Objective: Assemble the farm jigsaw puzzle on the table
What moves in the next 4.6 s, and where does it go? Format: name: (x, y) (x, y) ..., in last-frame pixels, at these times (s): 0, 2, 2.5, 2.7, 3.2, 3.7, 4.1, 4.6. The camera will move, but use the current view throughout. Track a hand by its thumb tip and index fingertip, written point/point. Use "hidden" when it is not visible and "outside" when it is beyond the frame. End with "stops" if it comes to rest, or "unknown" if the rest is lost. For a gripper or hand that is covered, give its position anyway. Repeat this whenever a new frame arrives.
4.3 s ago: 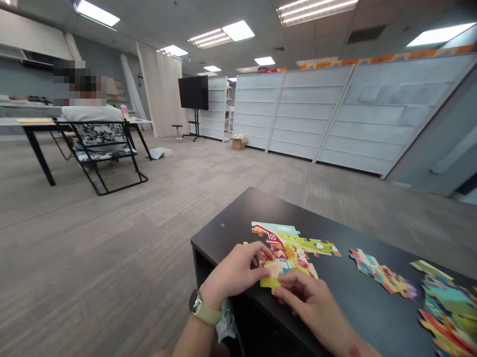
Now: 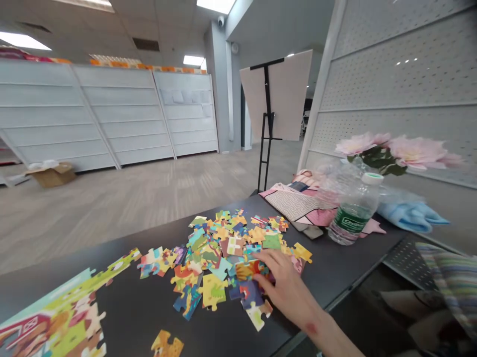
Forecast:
right hand: (257, 272)/(250, 257) (309, 274)/(295, 259) unknown

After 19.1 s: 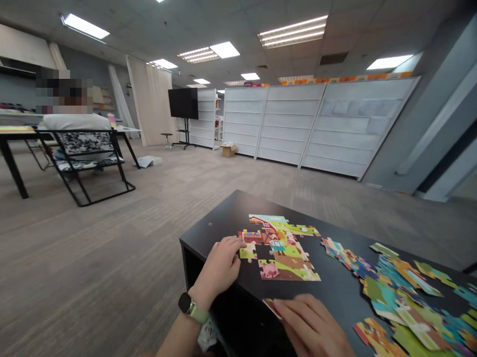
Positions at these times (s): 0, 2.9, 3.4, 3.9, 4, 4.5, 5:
brown and pink corner puzzle piece: (274, 308) (201, 272) stops
brown and green puzzle piece with white rabbit: (417, 319) (417, 319) (357, 294) (366, 310) (367, 310) (365, 304) (347, 307)
green and teal puzzle piece: (381, 295) (381, 295) (329, 275) stops
right hand: (281, 312)/(265, 300) (352, 315)/(344, 291) (357, 325)/(335, 291) (364, 319)/(361, 295) (366, 319)/(361, 293) (374, 309)/(367, 293) (353, 301)/(347, 294)

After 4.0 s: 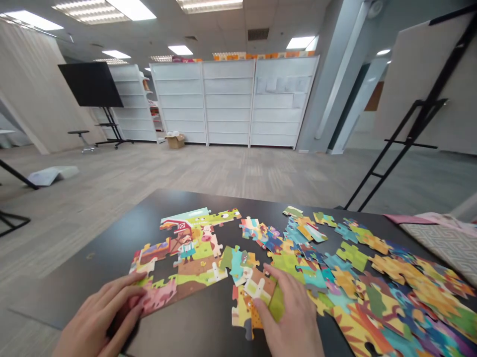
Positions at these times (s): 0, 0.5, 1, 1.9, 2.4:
brown and green puzzle piece with white rabbit: (263, 290) (256, 290) (241, 301) (194, 313) (193, 313)
left hand: (141, 311)/(145, 293) (118, 297)/(129, 288) (194, 297)/(207, 275) (175, 328)/(187, 309) (176, 325)/(189, 308)
right hand: (266, 296)/(264, 270) (265, 289)/(265, 270) (249, 289)/(250, 279) (209, 298)/(203, 302) (211, 296)/(205, 294)

